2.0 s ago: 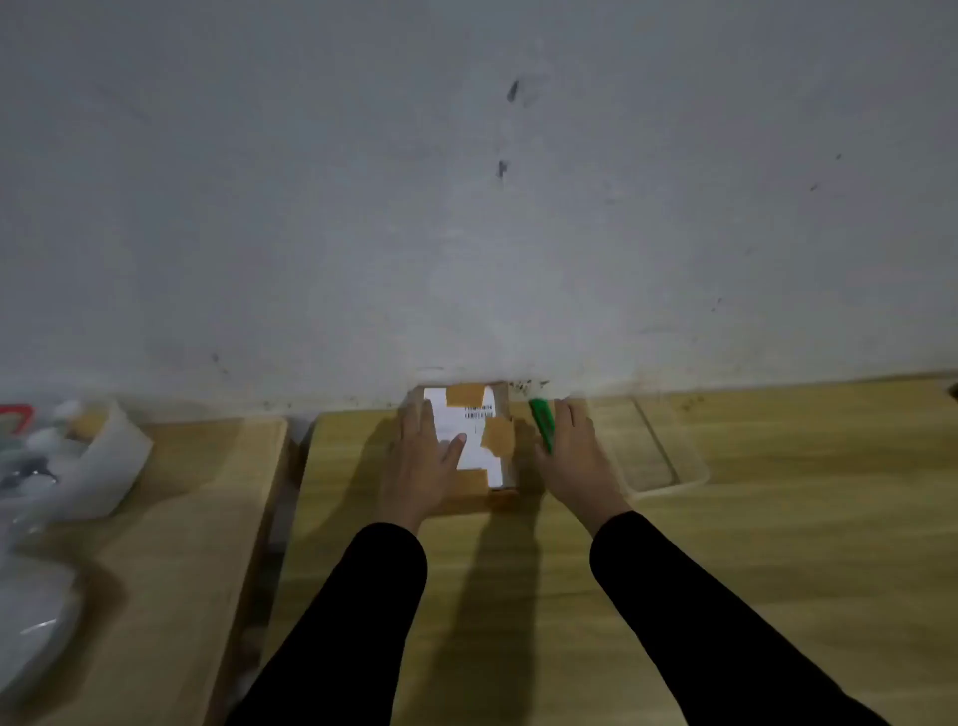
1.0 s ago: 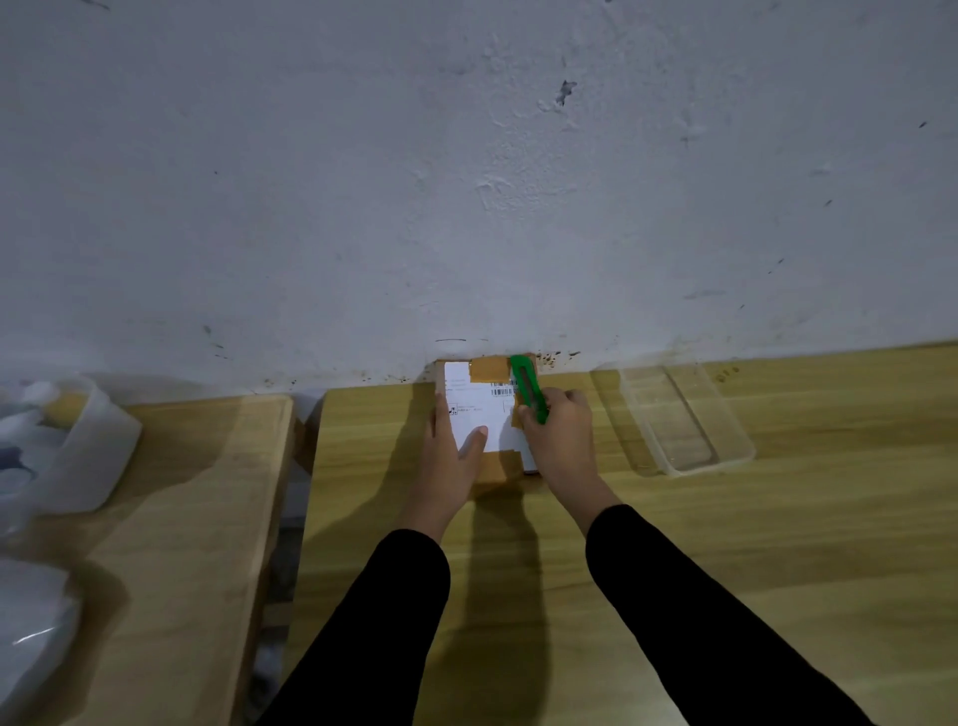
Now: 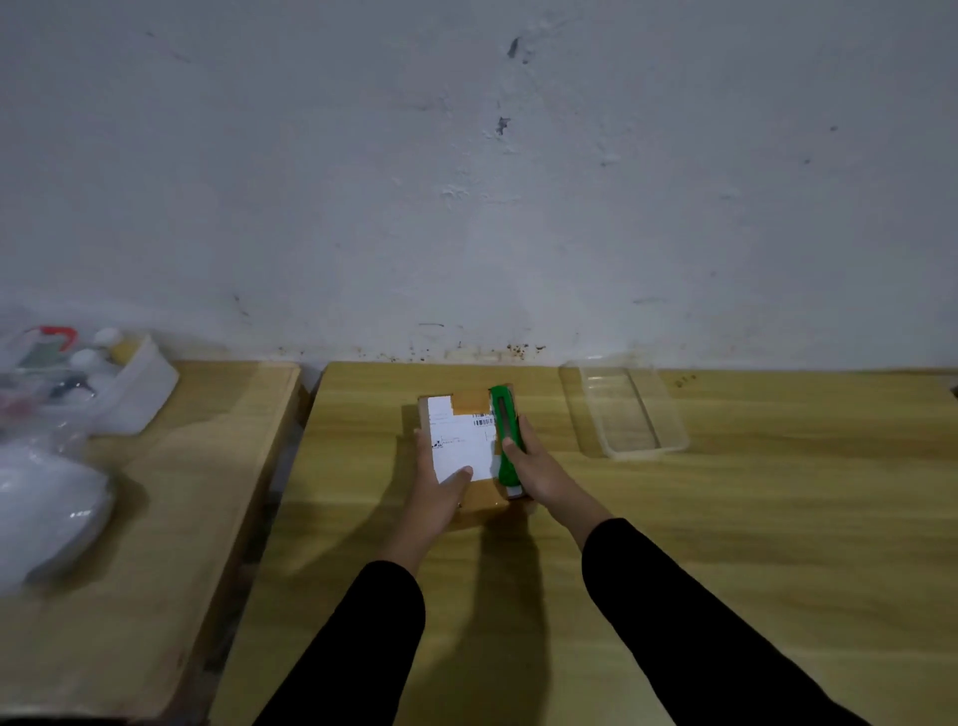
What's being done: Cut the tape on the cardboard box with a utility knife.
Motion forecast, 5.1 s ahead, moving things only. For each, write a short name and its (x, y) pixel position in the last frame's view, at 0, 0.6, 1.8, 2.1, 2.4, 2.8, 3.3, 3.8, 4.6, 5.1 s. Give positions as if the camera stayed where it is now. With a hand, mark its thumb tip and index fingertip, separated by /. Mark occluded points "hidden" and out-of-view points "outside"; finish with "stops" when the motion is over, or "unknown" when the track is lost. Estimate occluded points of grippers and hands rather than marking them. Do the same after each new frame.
cardboard box with white label: (473, 452) (522, 536) (476, 482) (476, 481) (471, 480) (468, 477) (487, 486) (503, 484) stops
green utility knife: (506, 434) (572, 497) (551, 446) (543, 441) (548, 458) (580, 493) (587, 470) (595, 478) (596, 506) (615, 541)
left hand: (469, 467)/(419, 424) (512, 564)/(464, 529) (438, 452)/(400, 435) (436, 450)/(401, 434) (432, 451)/(402, 437) (428, 455)/(394, 447) (456, 497)/(421, 476) (497, 502)/(464, 454) (502, 498)/(457, 456) (503, 498)/(455, 460)
right hand: (504, 431)/(523, 409) (578, 521)/(576, 486) (564, 458)/(561, 431) (557, 448)/(552, 430) (563, 469)/(557, 449) (597, 503)/(589, 473) (599, 484)/(599, 457) (612, 493)/(607, 464) (616, 518)/(604, 503) (635, 560)/(627, 527)

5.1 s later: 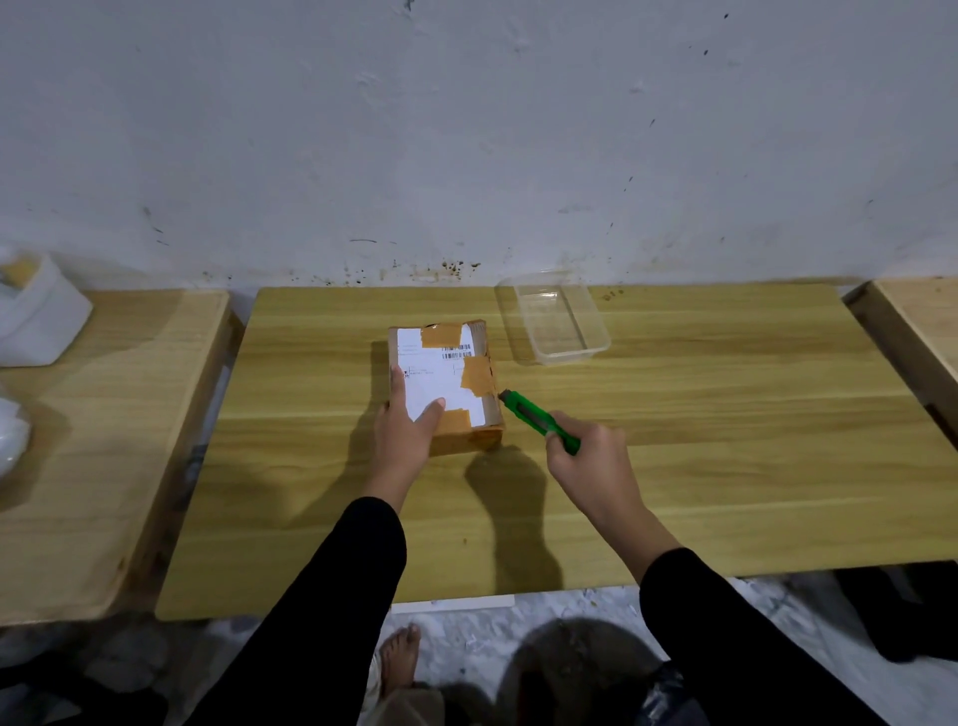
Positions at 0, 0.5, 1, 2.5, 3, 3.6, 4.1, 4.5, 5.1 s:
cardboard box with white label: (445, 385) (443, 380) (442, 378) (436, 352) stops
green utility knife: (539, 419) (533, 393) (534, 410) (519, 353) (506, 348) (515, 365) (528, 366) (511, 346) (528, 388)
left hand: (438, 394)/(392, 365) (440, 390)/(389, 366) (440, 387)/(388, 364) (424, 355)/(378, 329) (424, 354)/(378, 327) (426, 353)/(376, 331) stops
right hand: (556, 431)/(551, 407) (547, 400)/(547, 378) (548, 418)/(546, 396) (522, 352)/(524, 336) (506, 350)/(505, 317) (520, 370)/(511, 347) (533, 368)/(527, 341) (514, 349)/(502, 329) (532, 391)/(521, 362)

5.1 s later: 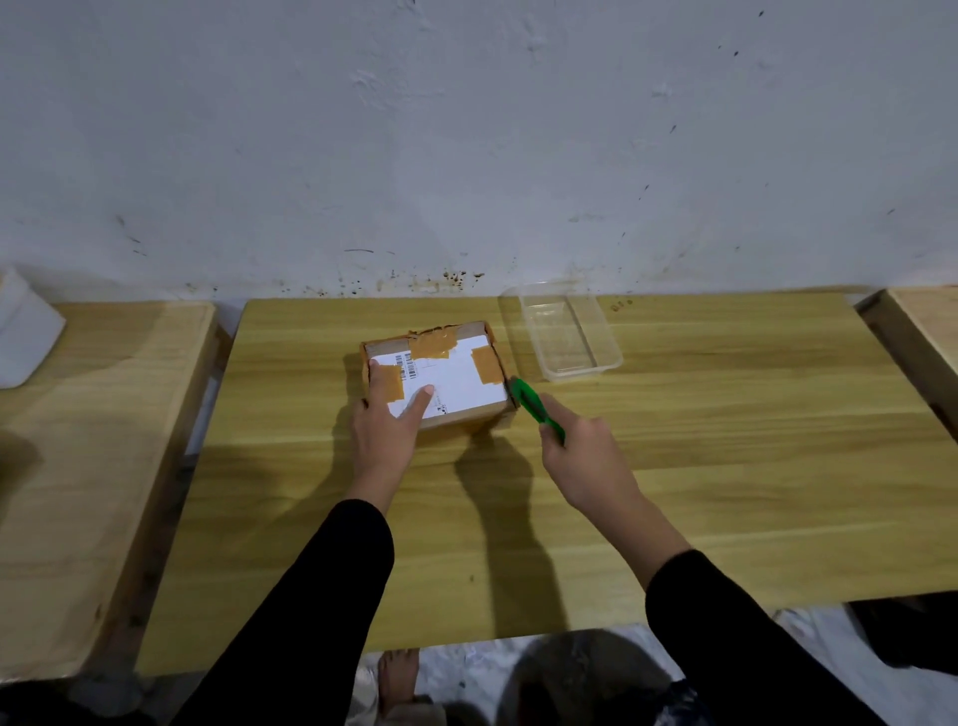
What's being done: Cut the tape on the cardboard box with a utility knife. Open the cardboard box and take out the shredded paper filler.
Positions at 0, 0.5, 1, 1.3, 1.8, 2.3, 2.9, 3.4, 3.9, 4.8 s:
cardboard box with white label: (437, 377) (421, 377) (398, 360) (395, 351) (395, 351) (393, 349) (370, 376) (442, 436) (456, 441) (463, 416)
green utility knife: (537, 410) (533, 386) (499, 353) (486, 335) (485, 325) (483, 327) (483, 327) (483, 327) (483, 327) hidden
left hand: (428, 381)/(372, 358) (378, 393)/(342, 382) (335, 340)/(302, 329) (340, 315)/(316, 296) (341, 316)/(318, 295) (340, 325)/(317, 306) (319, 421)/(287, 398) (366, 411)/(367, 396) (385, 411)/(387, 394) (384, 414)/(385, 396)
right hand: (547, 422)/(534, 389) (539, 398)/(542, 366) (494, 364)/(501, 329) (480, 335)/(488, 310) (479, 329)/(493, 311) (446, 297)/(442, 282) (429, 334)/(425, 325) (485, 464)/(492, 453) (487, 473)/(482, 476) (509, 371)/(526, 340)

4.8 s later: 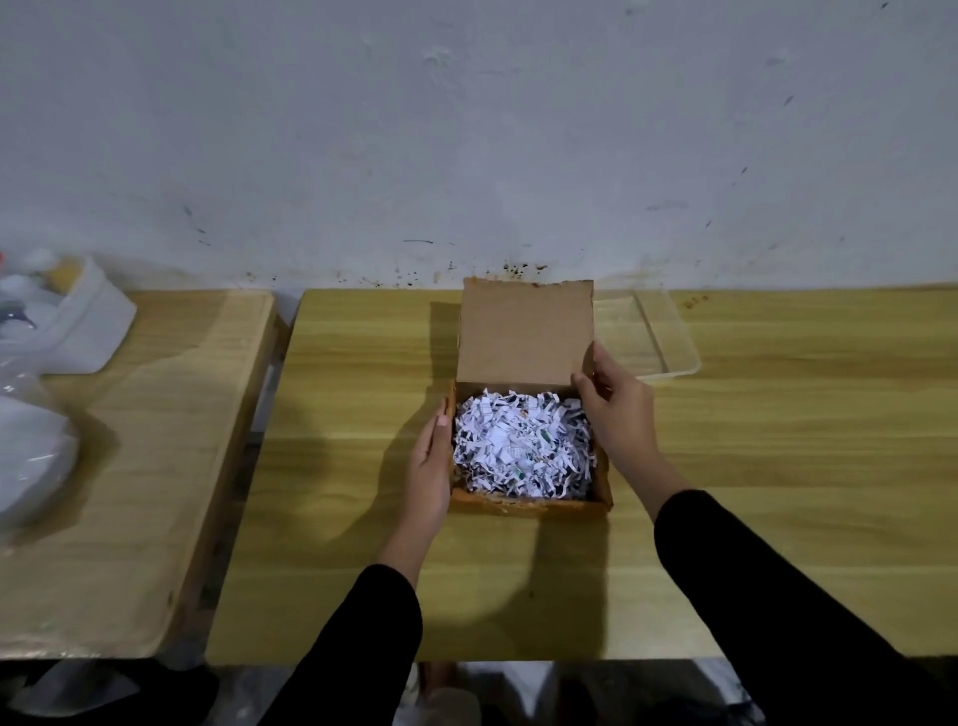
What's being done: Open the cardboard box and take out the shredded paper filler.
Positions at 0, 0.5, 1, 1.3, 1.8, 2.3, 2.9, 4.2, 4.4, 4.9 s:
bundle of shredded white paper: (522, 445) (534, 444) (520, 451) (518, 453) (520, 457) (520, 456) (523, 455) (638, 380) (773, 428) (777, 493)
left hand: (447, 418)/(446, 398) (531, 448)/(519, 387) (508, 489)/(508, 399) (501, 485)/(510, 407) (500, 483)/(507, 414) (504, 484)/(507, 418) (506, 487)/(510, 421) (622, 430)/(636, 314) (763, 475)/(767, 379) (775, 523)/(787, 428)
right hand: (578, 376)/(596, 342) (553, 461)/(543, 403) (531, 482)/(519, 401) (535, 486)/(522, 410) (544, 490)/(524, 411) (527, 487)/(522, 412) (527, 487)/(529, 418) (645, 440)/(648, 344) (774, 484)/(777, 404) (773, 532)/(786, 449)

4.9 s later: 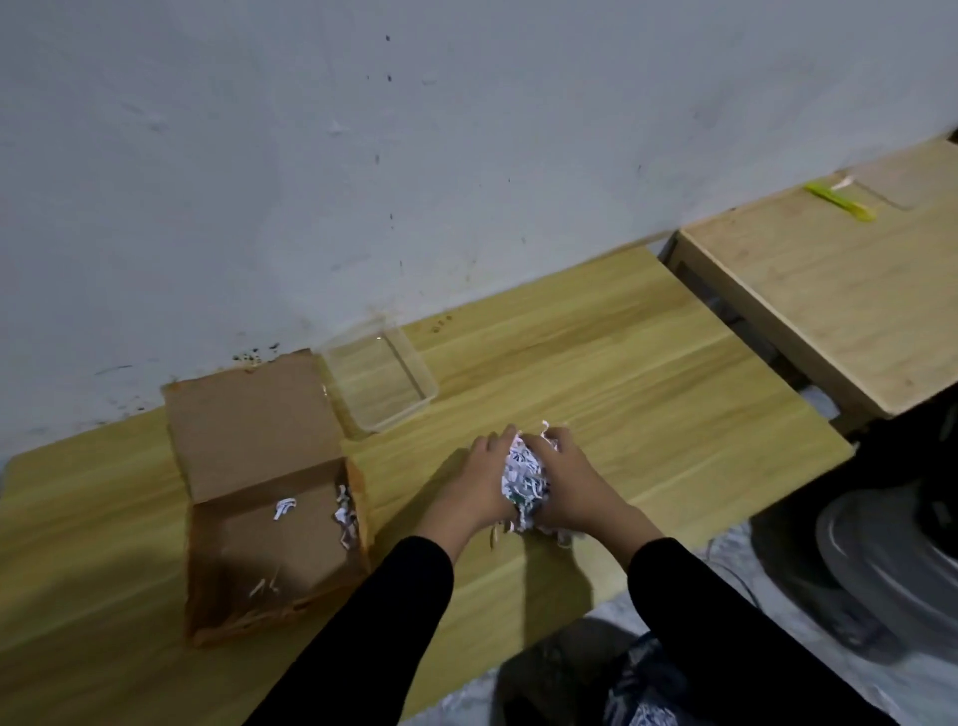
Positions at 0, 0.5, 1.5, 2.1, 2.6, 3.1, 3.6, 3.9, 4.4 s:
few white paper scraps: (344, 516) (344, 516) (344, 516) (334, 508) (314, 524) (316, 522) (289, 530) (291, 536) (322, 521)
left hand: (522, 511)/(513, 419) (517, 511)/(501, 425) (181, 538)/(177, 517) (189, 537)/(193, 513) (190, 536)/(196, 512) (190, 536)/(197, 511) (189, 538)/(193, 513) (190, 539)/(193, 514) (182, 537)/(172, 522)
right hand: (525, 518)/(522, 437) (535, 502)/(530, 425) (297, 545)/(305, 490) (284, 542)/(278, 497) (283, 554)/(255, 517) (266, 596)/(250, 516) (225, 553)/(213, 525) (221, 557)/(211, 547) (266, 549)/(258, 548)

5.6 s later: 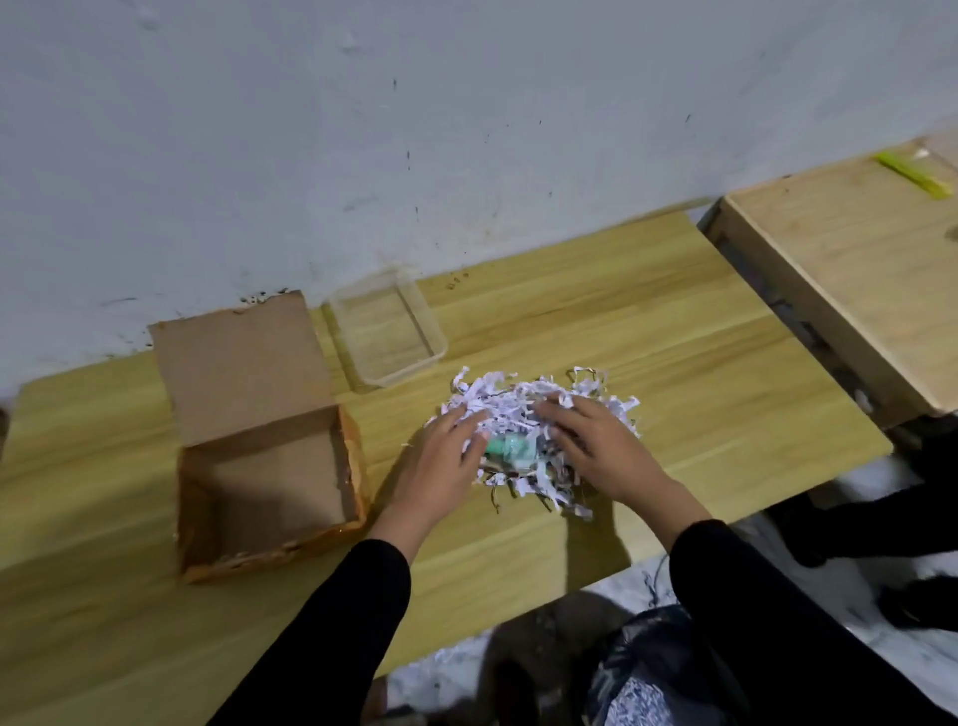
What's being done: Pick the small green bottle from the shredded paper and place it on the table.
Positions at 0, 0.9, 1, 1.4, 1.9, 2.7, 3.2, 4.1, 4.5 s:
small green bottle with brown stick: (510, 448) (510, 448) (505, 450) (507, 440) (492, 305) (475, 326) stops
left hand: (484, 432)/(488, 409) (490, 467)/(463, 412) (491, 474)/(460, 413) (491, 473)/(453, 408) (490, 467)/(455, 420) (494, 463)/(455, 414) (501, 480)/(464, 430) (496, 482)/(466, 441) (497, 484)/(466, 439)
right hand: (550, 427)/(533, 405) (586, 425)/(577, 403) (533, 452)/(525, 429) (506, 464)/(511, 415) (477, 323)/(493, 298) (583, 384)/(594, 354) (650, 448)/(649, 433) (614, 424)/(630, 408) (597, 428)/(629, 409)

